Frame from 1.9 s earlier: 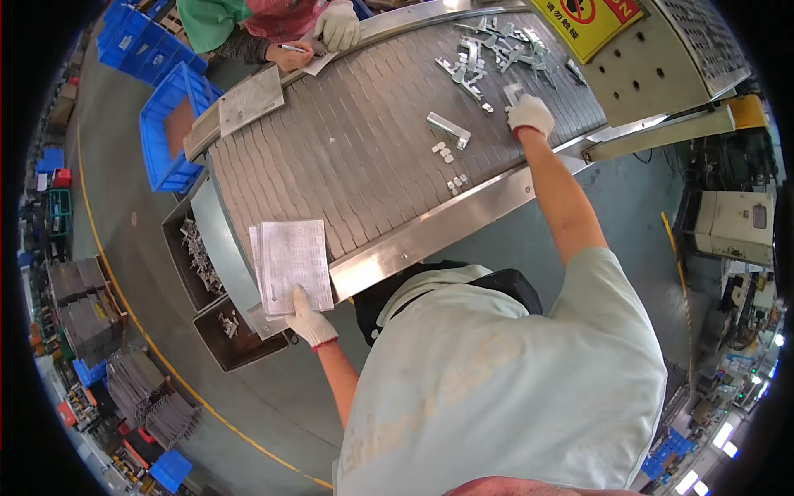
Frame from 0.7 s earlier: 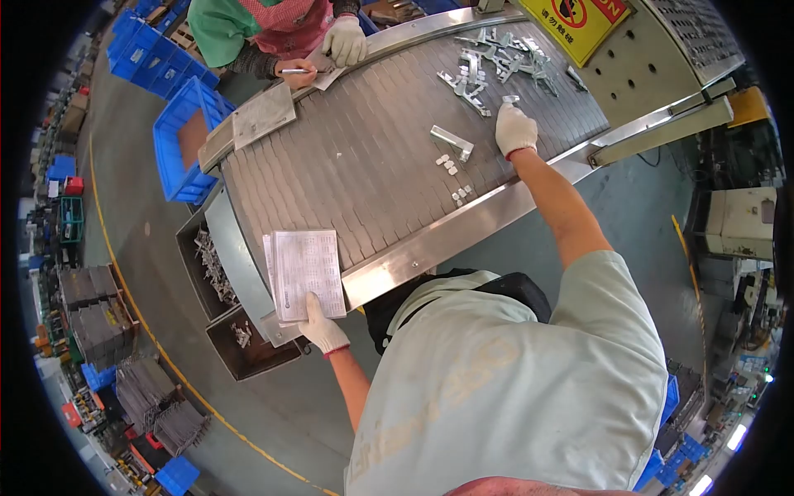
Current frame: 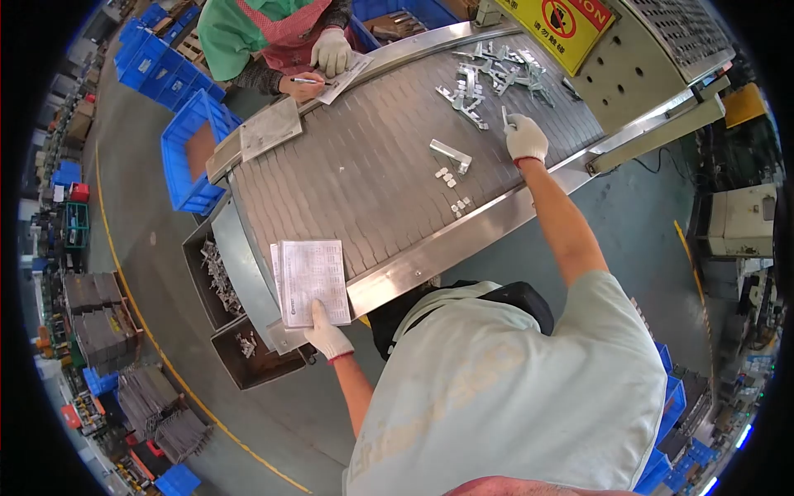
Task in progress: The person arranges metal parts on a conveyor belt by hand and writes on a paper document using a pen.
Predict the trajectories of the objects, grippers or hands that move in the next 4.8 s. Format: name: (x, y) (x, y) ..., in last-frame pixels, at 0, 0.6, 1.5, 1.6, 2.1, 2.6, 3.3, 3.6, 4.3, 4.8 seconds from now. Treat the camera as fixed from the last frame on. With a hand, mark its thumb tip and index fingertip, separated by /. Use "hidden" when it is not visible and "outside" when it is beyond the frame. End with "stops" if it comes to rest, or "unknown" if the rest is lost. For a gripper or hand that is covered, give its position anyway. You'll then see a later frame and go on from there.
L-shaped metal handle: (505, 118) (467, 139) stops
branched metal casting runner: (462, 105) (462, 105) (476, 142) (473, 149) (473, 149) (473, 149) (473, 149) (473, 149) (473, 149) (433, 157)
T-shaped metal casting: (470, 78) (470, 78) (470, 78) (467, 101) (472, 107) (463, 109) (457, 103) (450, 109) (436, 122) (436, 122)
right hand: (511, 126)/(513, 118) (486, 102)/(488, 90) (482, 129)/(479, 117) (482, 128)/(488, 113) (471, 131)/(492, 120) (465, 126)/(486, 118) (457, 121)/(480, 112) (457, 124)/(466, 121) (481, 123)/(486, 121) (429, 172)/(436, 150)

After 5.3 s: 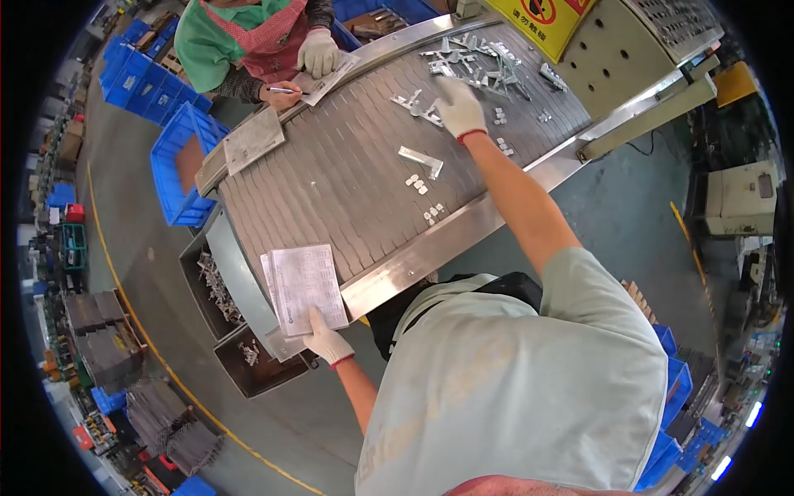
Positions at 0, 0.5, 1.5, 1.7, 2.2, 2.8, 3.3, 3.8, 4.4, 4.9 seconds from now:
L-shaped metal handle: hidden hidden hidden (489, 53) (476, 53) (443, 139) (448, 134) (448, 133) (448, 133) (459, 122)
right hand: (445, 101)/(446, 79) (468, 100)/(463, 86) (493, 64)/(504, 62) (495, 68)/(503, 64) (483, 82)/(488, 79) (458, 159)/(459, 154) (449, 143)/(464, 140) (449, 144)/(466, 139) (455, 144)/(466, 144) (455, 138)/(461, 135)

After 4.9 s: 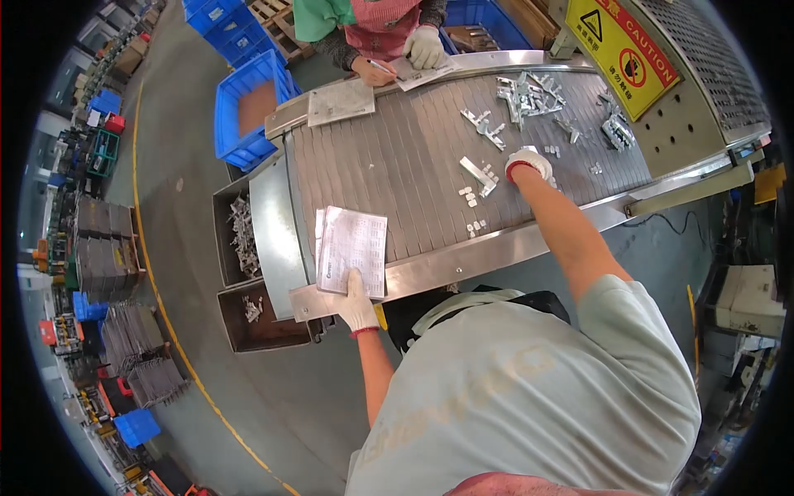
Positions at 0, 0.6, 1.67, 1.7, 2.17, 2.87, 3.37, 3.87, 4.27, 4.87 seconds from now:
L-shaped metal handle: (479, 175) (479, 175) (488, 155) (493, 150) (516, 140) stops
right hand: (515, 165)/(520, 163) (526, 160)/(533, 161) (486, 183)/(485, 164) (491, 176)/(491, 159) (476, 229)/(469, 210) (535, 197)/(536, 181) (536, 203)/(537, 191) stops

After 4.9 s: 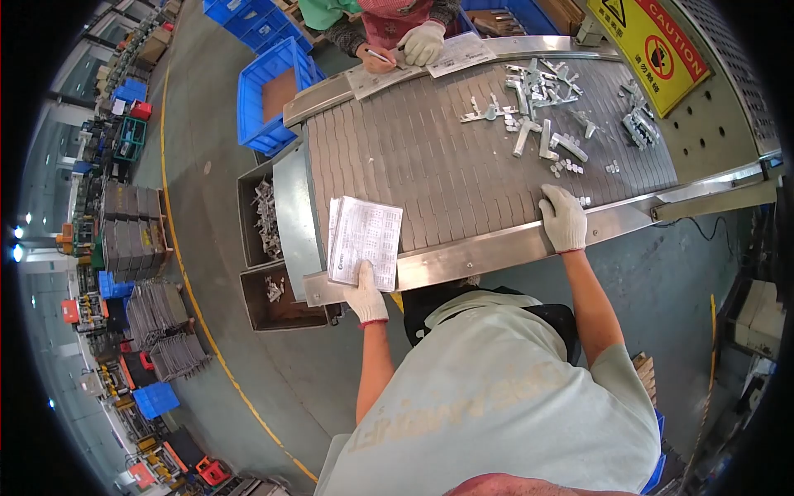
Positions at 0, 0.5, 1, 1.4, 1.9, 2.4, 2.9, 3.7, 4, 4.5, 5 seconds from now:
L-shaped metal handle: hidden hidden hidden hidden hidden hidden (629, 129) (616, 148) (618, 144) (610, 146) (601, 157)
right hand: (546, 202)/(546, 187) (544, 203)/(544, 188) (540, 204)/(542, 189) (539, 205)/(540, 190) (535, 206)/(536, 192) (537, 206)/(539, 192) (627, 146)/(641, 137) (601, 160)/(616, 160) (603, 152)/(617, 156) (613, 159)/(614, 156) (607, 170)/(609, 179)

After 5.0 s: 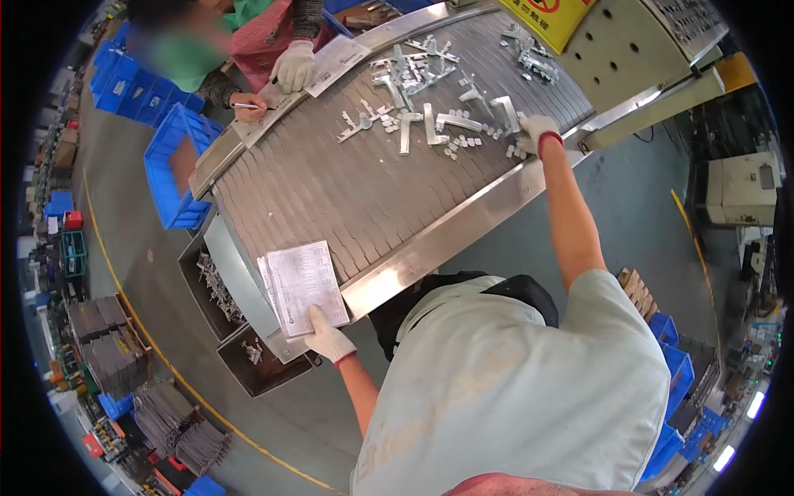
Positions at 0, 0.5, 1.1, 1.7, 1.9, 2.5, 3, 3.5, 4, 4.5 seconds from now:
L-shaped metal handle: (507, 112) (506, 113) (496, 114) (503, 118) (513, 111) (492, 112) stops
L-shaped metal handle: hidden hidden hidden hidden hidden (541, 67) (533, 62) (520, 74) (513, 85) (508, 83)
right hand: (518, 123)/(523, 130) (515, 122)/(523, 112) (512, 122)/(516, 122) (508, 134)/(513, 128) (509, 127)/(514, 128) (507, 110)/(504, 109) (532, 78)/(545, 65) (519, 104)/(524, 91) (511, 105)/(531, 102) (517, 97)/(518, 95)

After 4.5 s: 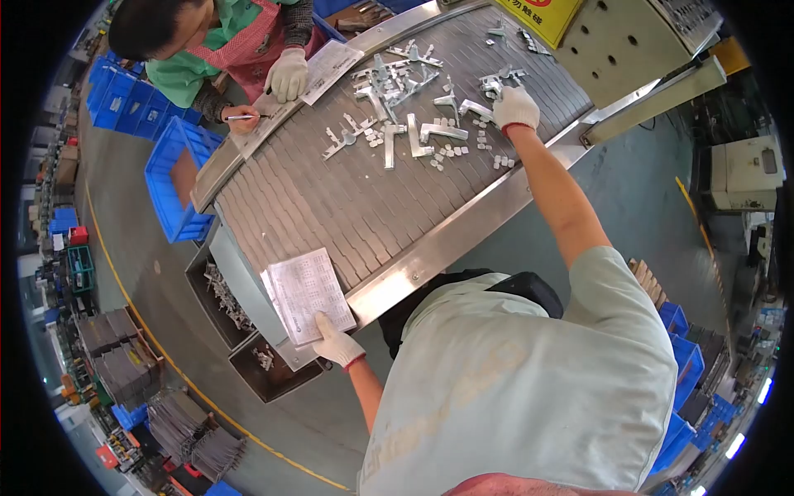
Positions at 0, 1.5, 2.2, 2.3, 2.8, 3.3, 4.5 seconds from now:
branched metal casting runner: (349, 138) (349, 138) (349, 138) (349, 138) (349, 138) (349, 138) (361, 118)
right hand: (503, 98)/(505, 95) (515, 95)/(519, 86) (498, 147)/(506, 129) (496, 148)/(504, 131) (495, 148)/(502, 133) (501, 149)/(504, 135) (374, 138)/(368, 124)

